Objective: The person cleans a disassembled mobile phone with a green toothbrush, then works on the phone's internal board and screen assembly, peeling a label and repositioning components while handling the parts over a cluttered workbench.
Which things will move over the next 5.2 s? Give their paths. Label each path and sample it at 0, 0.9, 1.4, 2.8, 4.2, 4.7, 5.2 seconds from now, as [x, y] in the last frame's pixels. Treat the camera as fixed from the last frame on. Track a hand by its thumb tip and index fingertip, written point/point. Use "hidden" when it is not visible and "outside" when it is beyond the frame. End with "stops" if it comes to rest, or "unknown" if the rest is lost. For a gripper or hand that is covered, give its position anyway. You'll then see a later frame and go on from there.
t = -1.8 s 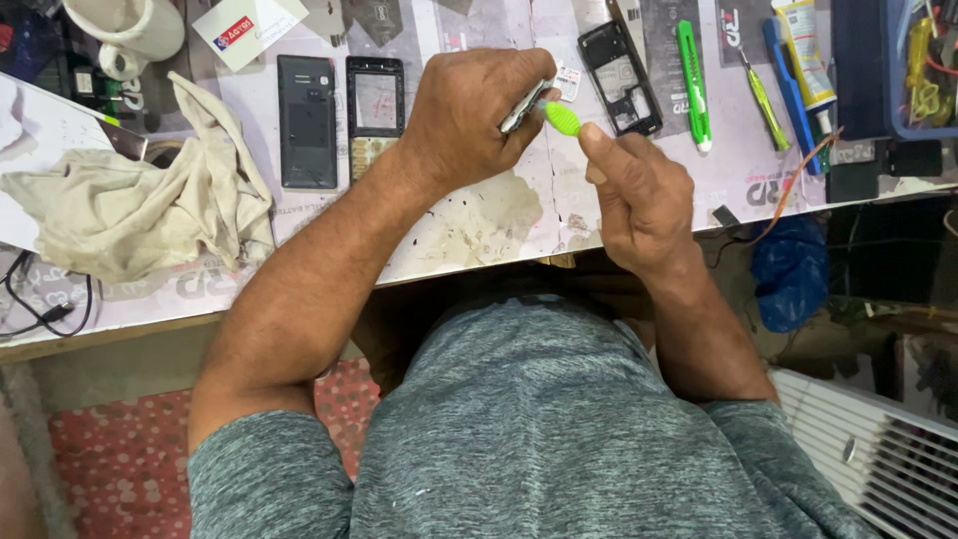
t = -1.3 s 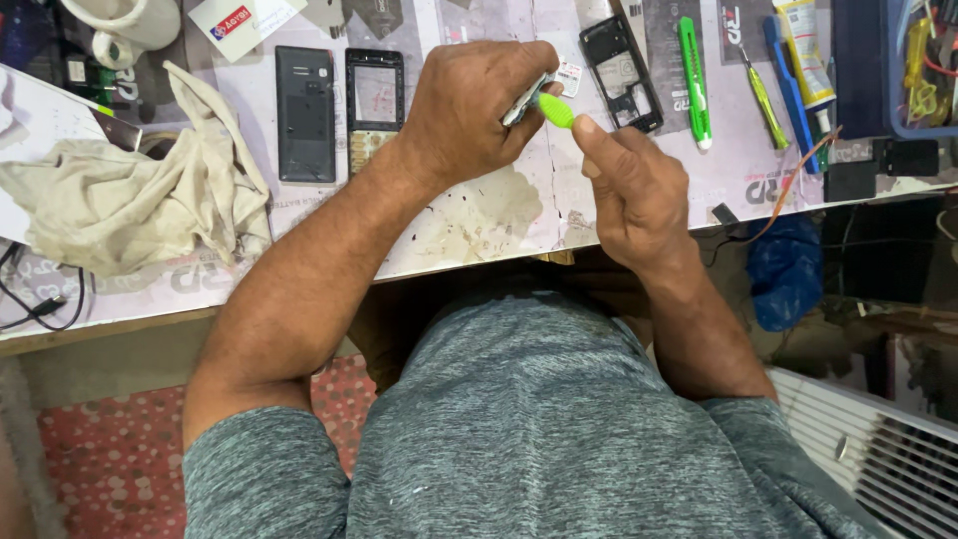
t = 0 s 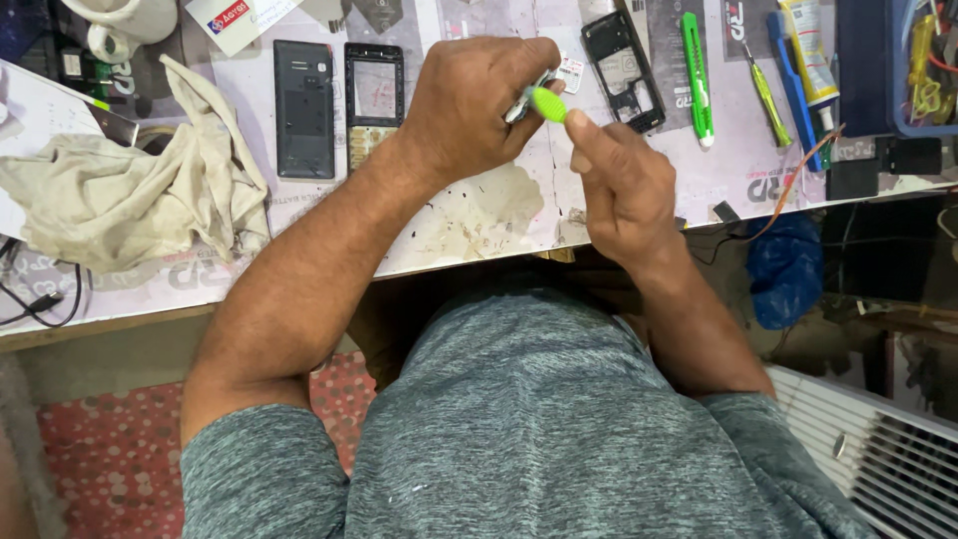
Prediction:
green and purple toothbrush: [554, 109] [556, 108] [569, 109] [564, 104] [578, 108] [572, 114] [564, 110]
right hand: [584, 151]/[577, 111] [584, 152]/[577, 114] [593, 155]/[590, 118] [587, 149]/[584, 109] [599, 150]/[598, 113] [592, 154]/[593, 117] [584, 154]/[585, 113]

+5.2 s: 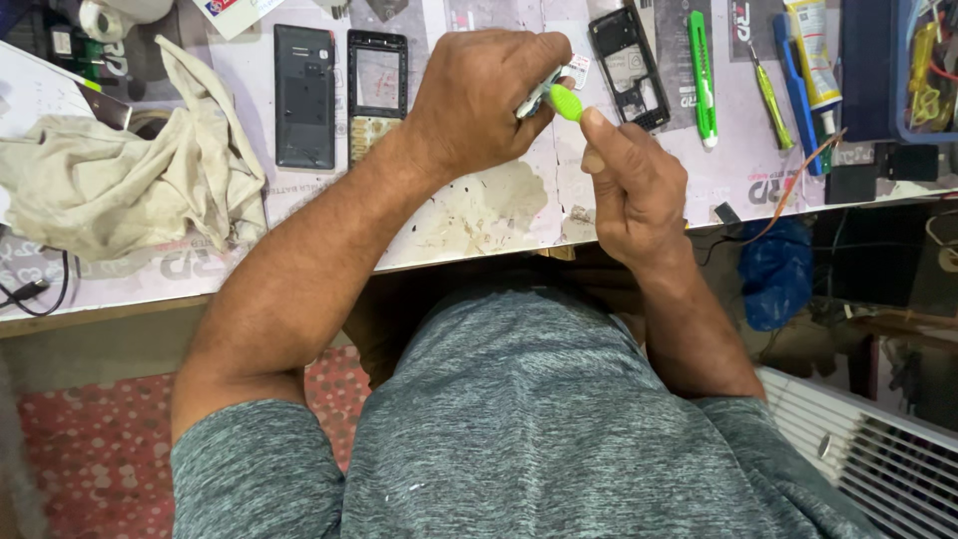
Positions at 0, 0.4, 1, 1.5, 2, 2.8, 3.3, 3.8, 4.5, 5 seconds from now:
green and purple toothbrush: [569, 106] [564, 111] [563, 101] [562, 99] [590, 80] [570, 103] [561, 108] [561, 95] [553, 101] [561, 96]
left hand: [561, 94]/[566, 53] [567, 92]/[563, 57] [559, 93]/[561, 54] [552, 91]/[554, 53] [562, 83]/[565, 54] [553, 98]/[557, 55] [563, 93]/[555, 61] [540, 100]/[542, 65] [540, 95]/[545, 60] [539, 88]/[544, 58]
right hand: [587, 151]/[590, 110] [586, 152]/[587, 114] [585, 146]/[587, 108] [585, 145]/[586, 104] [605, 131]/[612, 90] [589, 148]/[592, 110] [585, 153]/[584, 114] [581, 142]/[582, 100] [577, 148]/[577, 108] [586, 144]/[585, 104]

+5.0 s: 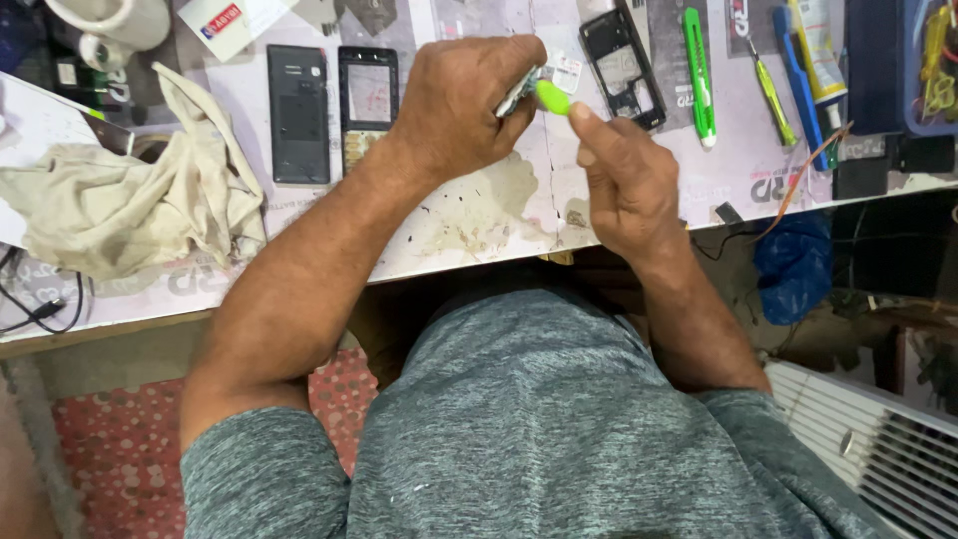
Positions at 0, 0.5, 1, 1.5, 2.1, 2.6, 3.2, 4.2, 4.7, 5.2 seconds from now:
green and purple toothbrush: [555, 100] [557, 99] [558, 98] [581, 96] [559, 112] [579, 84] [568, 72] [535, 122] [539, 104] [539, 37]
phone circuit board with screen: [516, 93] [521, 99] [524, 98] [524, 98] [524, 98] [526, 100] [503, 77] [515, 95] [519, 84] [491, 99]
left hand: [534, 92]/[537, 63] [546, 101]/[546, 60] [557, 95]/[554, 55] [554, 85]/[549, 58] [549, 94]/[548, 61] [549, 87]/[550, 56] [538, 104]/[556, 32] [559, 88]/[544, 65] [560, 88]/[546, 63] outside/[546, 7]
right hand: [583, 147]/[578, 109] [587, 147]/[576, 105] [588, 146]/[579, 105] [599, 144]/[604, 105] [586, 155]/[582, 116] [603, 136]/[599, 95] [601, 124]/[590, 79] [581, 166]/[559, 126] [582, 140]/[558, 106] [588, 78]/[565, 48]

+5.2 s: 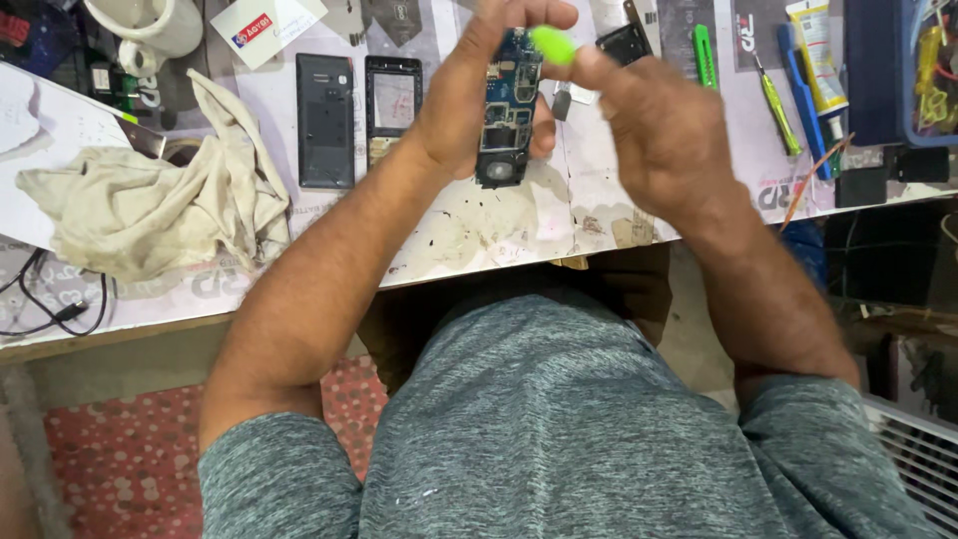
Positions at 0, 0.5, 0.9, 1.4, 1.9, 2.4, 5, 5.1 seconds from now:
green and purple toothbrush: [558, 49] [504, 74] [507, 84] [497, 79] [486, 66] [550, 63] [586, 99] [570, 75]
left hand: outside/[562, 21] outside/[579, 36] outside/[580, 41] outside/[572, 32] outside/[565, 38] outside/[573, 44] unknown
right hand: [603, 88]/[585, 59] [571, 109]/[530, 75] [563, 109]/[529, 79] [552, 112]/[523, 78] [521, 116]/[508, 73] [586, 105]/[575, 68] [553, 120]/[588, 55] [527, 114]/[565, 41]

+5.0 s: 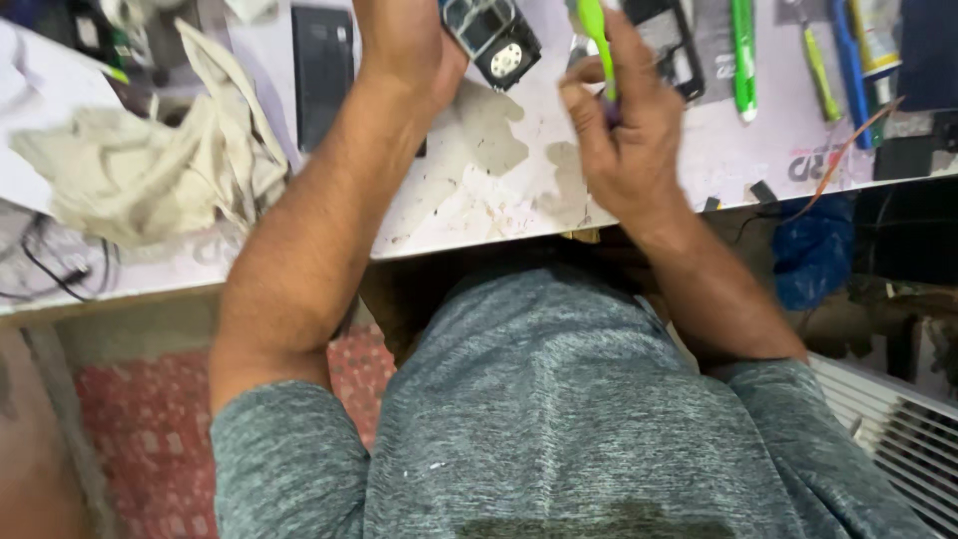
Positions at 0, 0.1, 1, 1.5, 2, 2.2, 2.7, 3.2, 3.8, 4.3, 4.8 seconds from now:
green and purple toothbrush: [605, 57] [594, 29] outside [629, 28] [642, 56] [634, 57] [611, 64] [626, 39] [612, 52] [624, 31] [615, 36]
phone circuit board with screen: hidden hidden [515, 79] [531, 44] [532, 40] [536, 48] outside [545, 30] [515, 33] [524, 63] [525, 75]
right hand: [568, 81]/[609, 6] [541, 74]/outside [591, 34]/outside [624, 69]/[639, 22] [625, 92]/[634, 43] [628, 92]/[642, 42] [584, 92]/[595, 34] [562, 60]/[572, 26] [567, 82]/[585, 43] [619, 72]/[618, 22] [607, 72]/[619, 13]

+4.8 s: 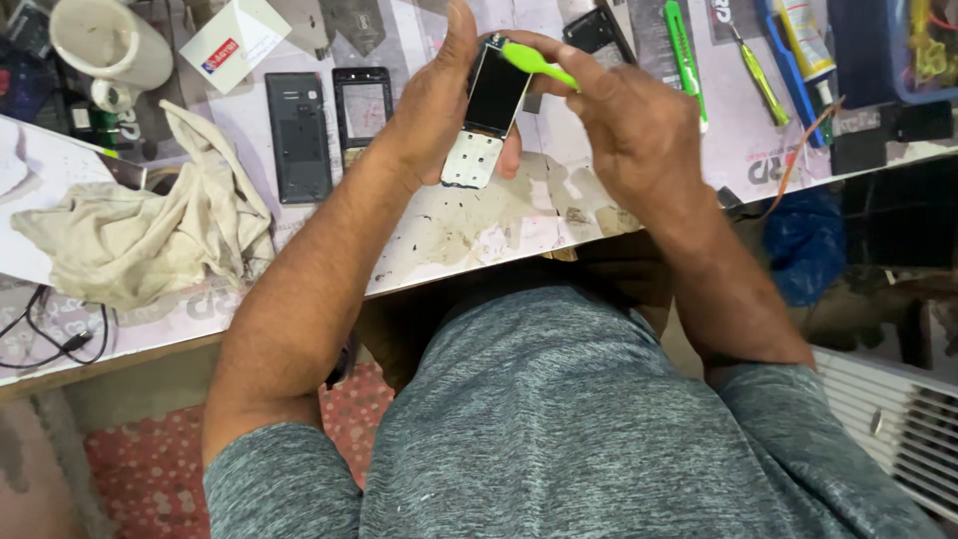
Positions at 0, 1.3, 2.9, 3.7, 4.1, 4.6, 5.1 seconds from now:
green and purple toothbrush: [558, 73] [559, 87] [499, 145] [499, 145] [492, 138] [662, 84] [666, 102]
phone circuit board with screen: [488, 112] [490, 121] [468, 80] [460, 70] [429, 61] [412, 63] [468, 94]
left hand: [446, 13]/[553, 51] [458, 22]/[548, 71] [448, 24]/[461, 35] outside outside outside [420, 12]/[490, 38]
right hand: [567, 102]/[567, 50] [564, 116]/[555, 72] [524, 100]/[539, 78] [494, 145]/[511, 109] [495, 163]/[505, 153] [647, 119]/[661, 111] [526, 184]/[557, 127]

